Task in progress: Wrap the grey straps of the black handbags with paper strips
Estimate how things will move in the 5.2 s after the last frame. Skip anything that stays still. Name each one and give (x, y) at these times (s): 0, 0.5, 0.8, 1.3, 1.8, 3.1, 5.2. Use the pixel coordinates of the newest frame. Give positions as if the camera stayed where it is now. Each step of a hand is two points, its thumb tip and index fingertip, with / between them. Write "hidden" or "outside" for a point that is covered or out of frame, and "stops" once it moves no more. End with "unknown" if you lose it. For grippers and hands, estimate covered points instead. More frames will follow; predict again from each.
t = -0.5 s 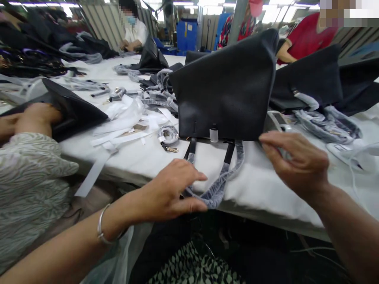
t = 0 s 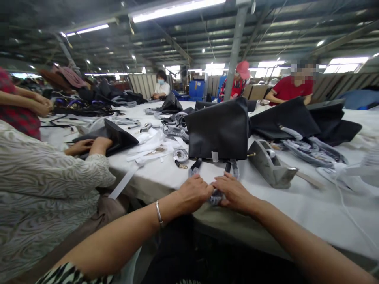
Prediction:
black handbag with grey wrapped handles: (218, 133) (220, 128) (218, 128) (219, 131) (220, 132) (217, 137) (212, 138)
left hand: (205, 193)/(207, 192) (189, 185)/(188, 184) (196, 188)/(193, 190) (218, 202)/(214, 195) (203, 178)/(201, 174) (192, 167)/(186, 160) (196, 217)/(200, 217)
right hand: (218, 203)/(212, 190) (230, 166)/(230, 169) (241, 171)/(230, 164) (232, 170)/(225, 175) (251, 166)/(252, 170) (227, 195)/(227, 194) (228, 164)/(228, 164)

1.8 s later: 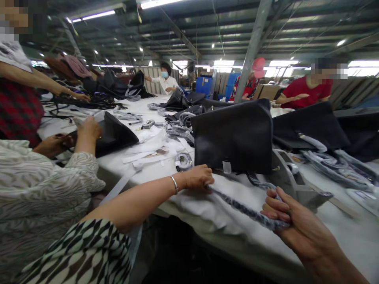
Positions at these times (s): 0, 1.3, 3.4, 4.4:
black handbag with grey wrapped handles: (233, 139) (229, 146) (223, 145) (223, 138)
left hand: (209, 193)/(206, 187) (197, 182)/(191, 171) (199, 247)/(204, 248) (229, 241)/(223, 238)
right hand: (275, 190)/(276, 195) (240, 222)/(239, 219) (240, 179)/(239, 179) (217, 165)/(204, 155)

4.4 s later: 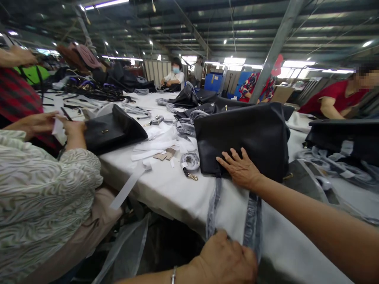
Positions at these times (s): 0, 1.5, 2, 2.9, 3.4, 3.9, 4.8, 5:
coiled grey strap with gold clasp: (190, 163) (190, 163) (190, 163) (190, 163) (191, 163) (245, 205) stops
left hand: (251, 265)/(244, 260) (205, 175)/(208, 179) (246, 243)/(248, 217) (251, 239)/(250, 228) (249, 235)/(251, 230) (252, 243)/(254, 241) (241, 230)/(242, 228) (241, 236)/(243, 236)
right hand: (232, 171)/(218, 158) (253, 228)/(262, 225) (260, 235)/(251, 222) (213, 184)/(209, 181) (199, 174)/(200, 168) (262, 224)/(257, 220) (254, 225)/(244, 215) (252, 219)/(244, 213)

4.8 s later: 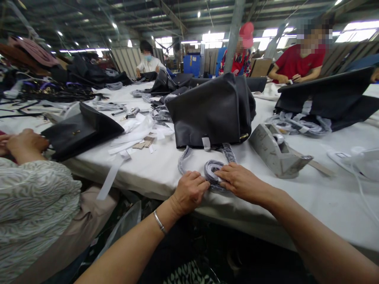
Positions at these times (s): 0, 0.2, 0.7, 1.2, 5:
black handbag with grey wrapped handles: (208, 113) (209, 113) (208, 112) (208, 112) (216, 123)
right hand: (220, 182)/(214, 177) (219, 178)/(214, 175) (215, 182)/(212, 181) (219, 188)/(213, 179) (158, 141)/(163, 139)

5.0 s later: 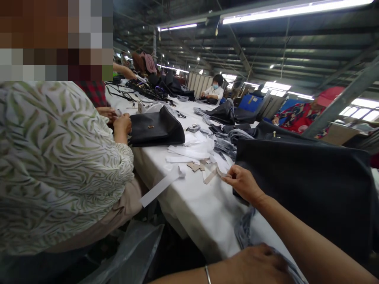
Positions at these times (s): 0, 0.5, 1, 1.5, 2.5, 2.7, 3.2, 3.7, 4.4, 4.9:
black handbag with grey wrapped handles: (302, 193) (295, 182) (312, 187) (312, 187) (312, 187) (312, 187) (312, 187) (314, 188) (317, 189) (312, 185)
brown paper strip: (218, 172) (248, 193) hidden hidden hidden hidden hidden outside outside outside
right hand: (222, 177)/(230, 180) (271, 191)/(276, 192) unknown

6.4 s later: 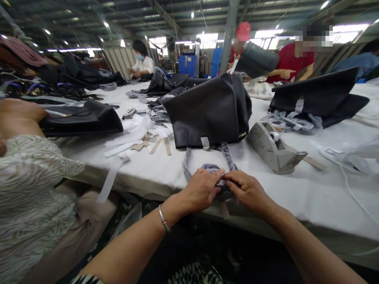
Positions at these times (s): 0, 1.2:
left hand: (218, 188)/(224, 170) (215, 192)/(223, 182)
right hand: (228, 181)/(220, 179) (229, 189)/(224, 180)

